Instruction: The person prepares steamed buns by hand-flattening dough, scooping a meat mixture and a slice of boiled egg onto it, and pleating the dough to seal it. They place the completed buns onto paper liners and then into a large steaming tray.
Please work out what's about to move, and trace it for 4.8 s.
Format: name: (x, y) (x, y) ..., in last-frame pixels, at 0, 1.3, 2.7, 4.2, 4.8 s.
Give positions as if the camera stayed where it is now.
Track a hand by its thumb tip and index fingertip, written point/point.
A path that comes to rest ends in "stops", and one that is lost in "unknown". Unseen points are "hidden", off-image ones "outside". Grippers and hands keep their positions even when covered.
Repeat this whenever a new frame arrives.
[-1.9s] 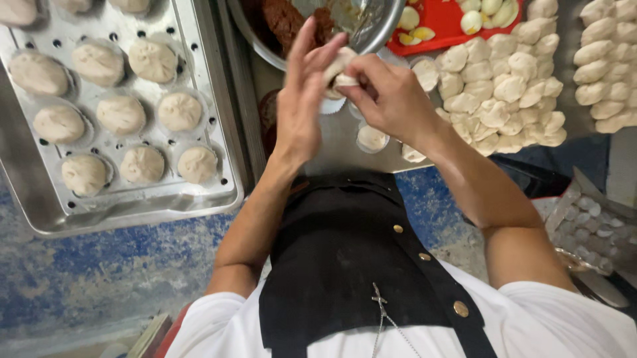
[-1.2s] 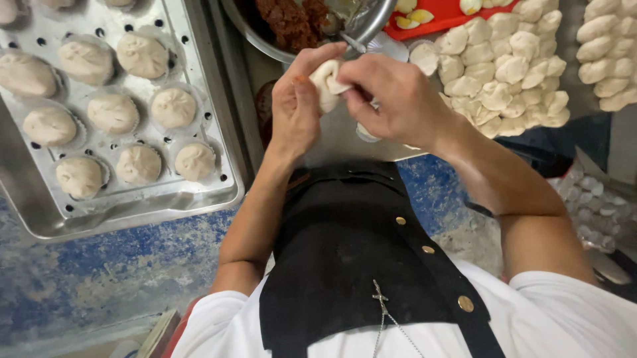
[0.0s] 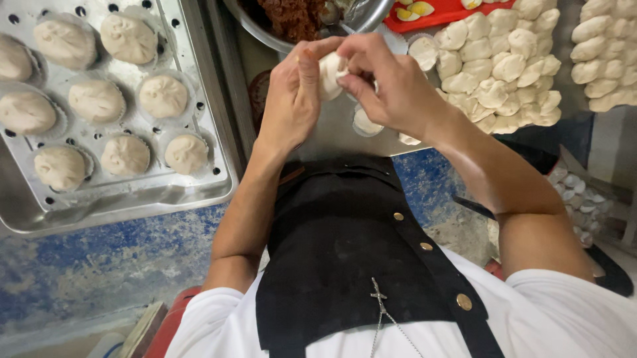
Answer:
filled white dough bun: (331, 75) (327, 108) (322, 96) (332, 122) (324, 122)
white dough piece: (409, 137) (409, 137) (409, 137) (421, 124) (418, 123)
white paper liner: hidden (325, 66) (341, 81) (336, 123) (324, 124)
left hand: (310, 51)/(346, 42) (307, 77)/(332, 74) (289, 67)/(323, 67) (322, 92)/(344, 91) (391, 66)/(438, 76)
right hand: (342, 76)/(347, 60) (329, 142)/(329, 88) (325, 110)/(326, 81) (408, 132)/(429, 124) (394, 139)/(407, 123)

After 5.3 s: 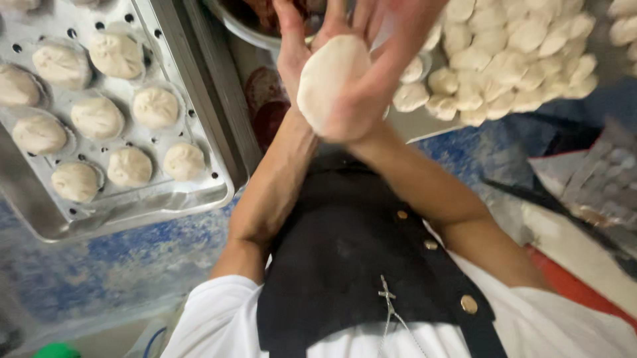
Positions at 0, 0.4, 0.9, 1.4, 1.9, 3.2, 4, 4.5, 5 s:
white dough piece: (333, 82) (326, 87) (344, 31) (312, 73) (284, 73) (290, 53) (285, 6) (302, 59) (302, 48)
metal spoon: hidden hidden outside outside outside outside (306, 8) outside outside
left hand: (274, 24)/outside (282, 13)/outside (285, 6)/(347, 4) (290, 54)/(314, 54) (275, 68)/(283, 58) (288, 48)/(293, 44) outside (284, 40)/(298, 29) (284, 37)/(297, 25)
right hand: (291, 0)/outside (340, 88)/(346, 63) (374, 56)/(383, 14) (348, 18)/(341, 12) outside outside (343, 29)/(324, 9) outside outside

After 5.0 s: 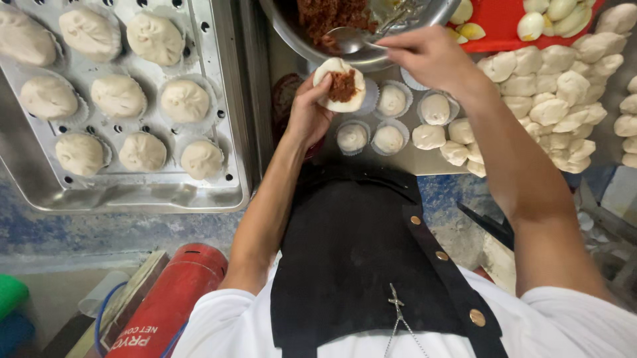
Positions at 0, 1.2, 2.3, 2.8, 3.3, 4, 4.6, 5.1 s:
white dough piece: (339, 86) (347, 84) (351, 88) (372, 91) (361, 112) (346, 130) (382, 143) (381, 162)
metal spoon: (358, 42) (378, 27) (378, 27) (378, 27) (378, 27) hidden hidden hidden
boiled egg slice: hidden hidden hidden (393, 80) (360, 109) (342, 133) (382, 149) (378, 158)
left hand: (327, 74)/(339, 64) (336, 71)/(348, 63) (343, 76)/(355, 70) (360, 80)/(372, 69) (367, 108)/(370, 86) (340, 140)/(341, 99) (386, 157)/(382, 121) (382, 166)/(390, 137)
right hand: (392, 55)/(380, 44) (448, 45)/(447, 38) (448, 40)/(457, 21) (396, 94)/(401, 79) (392, 128)/(389, 112) (379, 158)/(389, 156) (408, 151)/(411, 126) (402, 171)/(406, 150)

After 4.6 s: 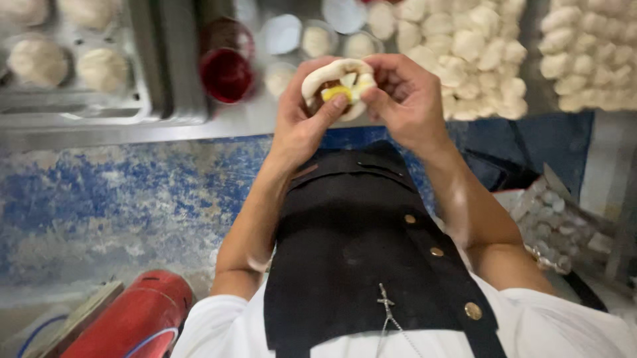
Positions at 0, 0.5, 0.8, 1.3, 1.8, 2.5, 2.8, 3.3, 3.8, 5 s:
white dough piece: (338, 87) (338, 105) (348, 77) (372, 53) (377, 9) (352, 58) (343, 51) (324, 44) (317, 73) (324, 95)
boiled egg slice: (338, 93) (336, 102) (345, 83) (360, 52) (375, 20) hidden hidden hidden hidden hidden
left hand: (343, 100)/(337, 66) (340, 110)/(345, 81) (349, 78)/(363, 53) (368, 62)/(399, 30) (365, 4)/outside (326, 38)/(351, 45) (311, 38)/(335, 27) (305, 45)/(325, 22) (287, 42)/(326, 36) (312, 72)/(324, 85)
right hand: (362, 92)/(364, 69) (358, 112)/(360, 90) (358, 83)/(366, 63) (377, 64)/(385, 39) (382, 29)/(401, 3) (358, 63)/(365, 55) (346, 55)/(355, 47) (339, 53)/(343, 30) (330, 66)/(332, 49) (333, 101)/(339, 70)

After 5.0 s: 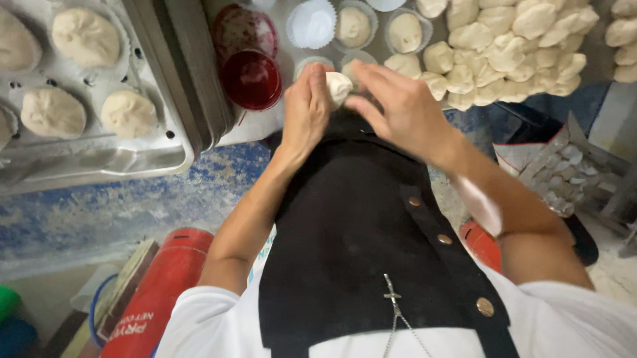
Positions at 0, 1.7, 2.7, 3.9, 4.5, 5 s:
white dough piece: (336, 88) (388, 108) (381, 94) stops
white dough piece: (402, 67) (402, 67) (432, 44) outside (289, 72) (239, 12)
white paper liner: (312, 24) (387, 109) (381, 96) stops
white paper liner: hidden (363, 16) (304, 13) stops
left hand: (321, 67)/(335, 76) outside (329, 23)/(347, 29) outside (320, 95)/(325, 81) (307, 46)/(316, 44)
right hand: (350, 109)/(357, 73) (380, 118)/(392, 95) (397, 63)/(414, 60) outside (340, 127)/(337, 50) outside/(534, 252)

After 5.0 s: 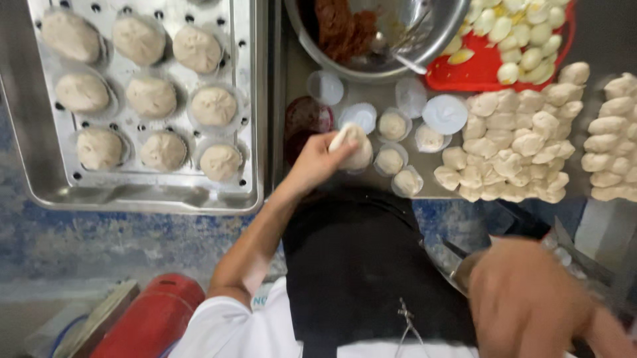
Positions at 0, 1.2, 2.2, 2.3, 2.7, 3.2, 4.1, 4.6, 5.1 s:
white dough piece: (351, 146) (347, 94) (354, 46) (352, 40) (342, 57) (349, 62) (343, 60) (349, 67) (342, 73)
metal spoon: (394, 55) (362, 60) (374, 46) (401, 46) (392, 38) (368, 60) (390, 51) (384, 57) (388, 44)
left hand: (354, 145)/(358, 143) (350, 95)/(353, 93) (332, 28)/(354, 22) (330, 30)/(351, 24) (338, 48)/(340, 38) (345, 54)/(351, 44) (343, 63)/(341, 46) (340, 61)/(347, 52) (325, 65)/(337, 59)
right hand: (610, 337)/(535, 324) (374, 61)/(367, 54) (402, 89)/(396, 61) (416, 94)/(415, 62) (406, 85)/(408, 60) (394, 103)/(391, 75) (400, 97)/(400, 70) (401, 104)/(401, 75) (421, 61)/(420, 57)

